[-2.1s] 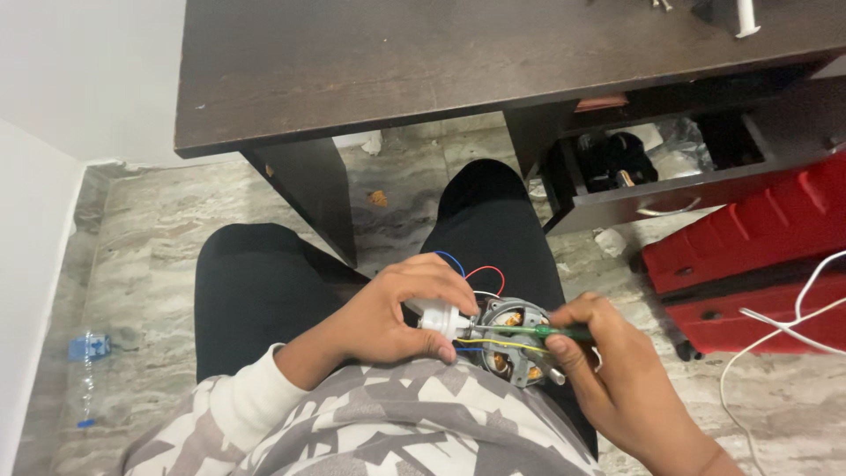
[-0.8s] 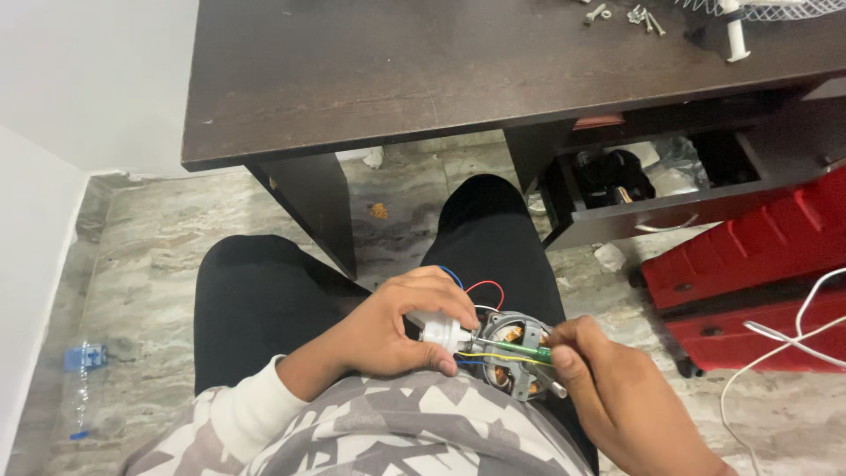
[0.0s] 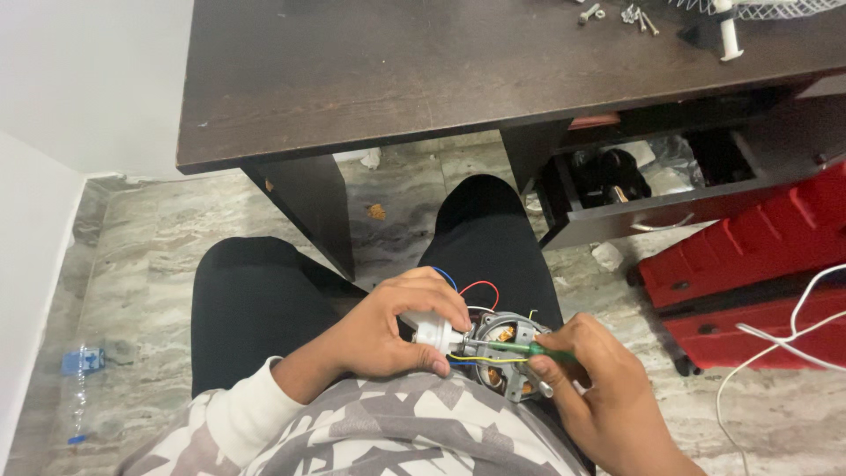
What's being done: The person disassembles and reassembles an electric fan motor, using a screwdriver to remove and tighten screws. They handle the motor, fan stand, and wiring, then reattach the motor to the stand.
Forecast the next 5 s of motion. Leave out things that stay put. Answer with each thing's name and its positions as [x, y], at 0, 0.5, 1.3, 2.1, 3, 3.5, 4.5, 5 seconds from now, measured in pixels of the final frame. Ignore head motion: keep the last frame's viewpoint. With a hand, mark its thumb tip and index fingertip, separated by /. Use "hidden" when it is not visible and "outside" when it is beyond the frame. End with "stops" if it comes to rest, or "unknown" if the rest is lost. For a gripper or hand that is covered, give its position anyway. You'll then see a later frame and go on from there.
green-handled screwdriver: [531, 349] [536, 357] [528, 373] [547, 355] [550, 363] [556, 364] [555, 372] [548, 372]
metal fan motor with white bracket and wires: [486, 350] [490, 356] [486, 359] [487, 355] [503, 362] stops
left hand: [450, 379]/[463, 333] [453, 385]/[455, 330] [463, 381]/[458, 348] [457, 372]/[466, 329] [466, 394]/[482, 345] [466, 402]/[485, 356] [467, 395]/[478, 341] [469, 393]/[479, 337]
right hand: [538, 363]/[547, 342] [541, 368]/[551, 351] [541, 369]/[553, 366] [546, 354]/[558, 345] [568, 332]/[561, 362] [581, 326]/[565, 366] [557, 369]/[561, 358] [570, 367]/[570, 371]

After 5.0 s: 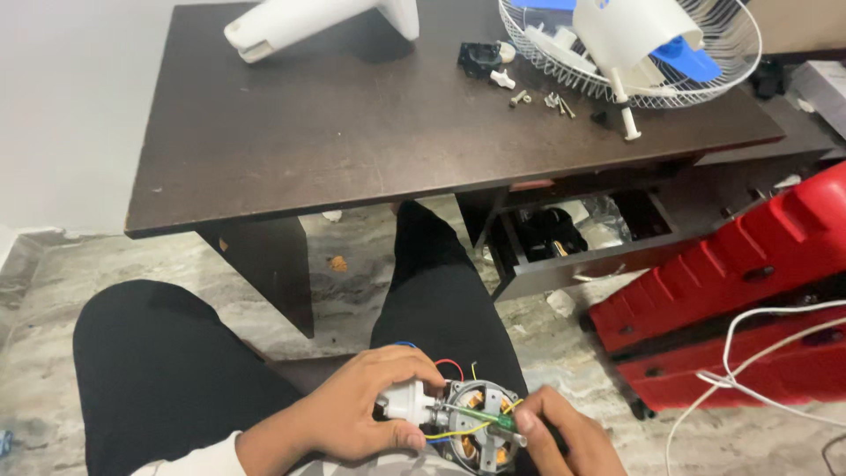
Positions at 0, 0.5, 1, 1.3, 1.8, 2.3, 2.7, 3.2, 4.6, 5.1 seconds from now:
green-handled screwdriver: [504, 420] [503, 419] [498, 409] [495, 406] [495, 412] [495, 413] [499, 415] [502, 410] [545, 372] [496, 374]
left hand: [424, 449]/[434, 389] [421, 449]/[437, 391] [418, 448]/[435, 393] [416, 446]/[435, 395] [417, 446]/[436, 393] [417, 446]/[436, 393] [418, 443]/[428, 384] [419, 449]/[423, 396] [423, 432]/[437, 396] [418, 433]/[418, 351]
right hand: [523, 414]/[524, 418] [515, 431]/[520, 415] [514, 421]/[515, 413] [503, 419]/[506, 397] [512, 418]/[510, 413] [509, 429]/[513, 403] [512, 425]/[517, 419] [526, 409]/[524, 417] [555, 375]/[541, 345] [443, 396]/[429, 376]

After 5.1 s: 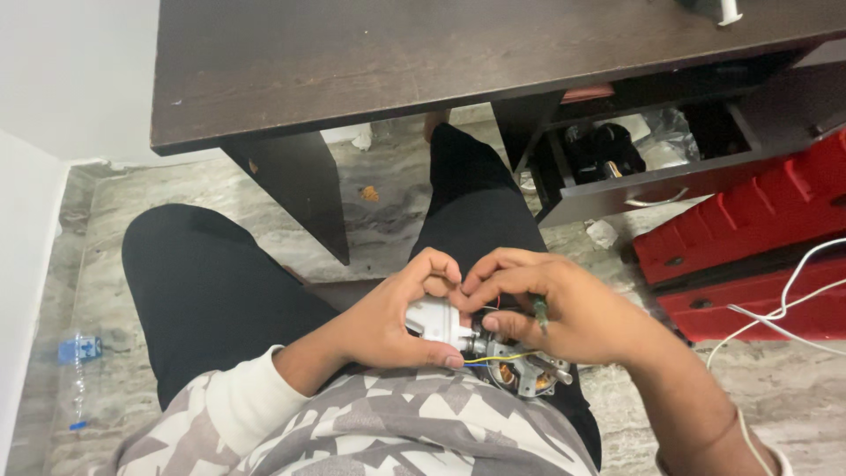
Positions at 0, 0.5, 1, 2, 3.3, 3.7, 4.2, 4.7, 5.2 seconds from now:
green-handled screwdriver: [541, 311] [524, 317] [517, 319] [519, 319] [494, 306] [485, 291] [492, 258] [505, 298] [504, 312]
left hand: [455, 368]/[454, 287] [450, 366]/[454, 289] [452, 358]/[455, 292] [442, 366]/[456, 325] [435, 362]/[444, 285] [437, 363]/[451, 288] [438, 355]/[454, 304] [445, 359]/[452, 302] [448, 359]/[456, 300]
right hand: [482, 332]/[467, 312] [478, 346]/[469, 320] [480, 346]/[476, 324] [471, 351]/[470, 337] [485, 335]/[470, 330] [474, 314]/[480, 318] [474, 285]/[469, 291] [472, 338]/[475, 331] [477, 352]/[485, 335]

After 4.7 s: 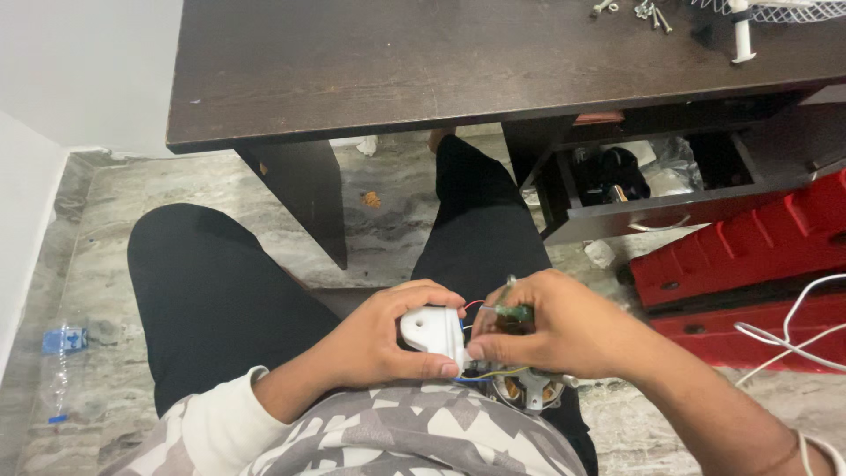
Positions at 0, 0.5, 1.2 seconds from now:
right hand: [481, 352]/[483, 345] [485, 366]/[493, 350] [499, 344]/[511, 348]

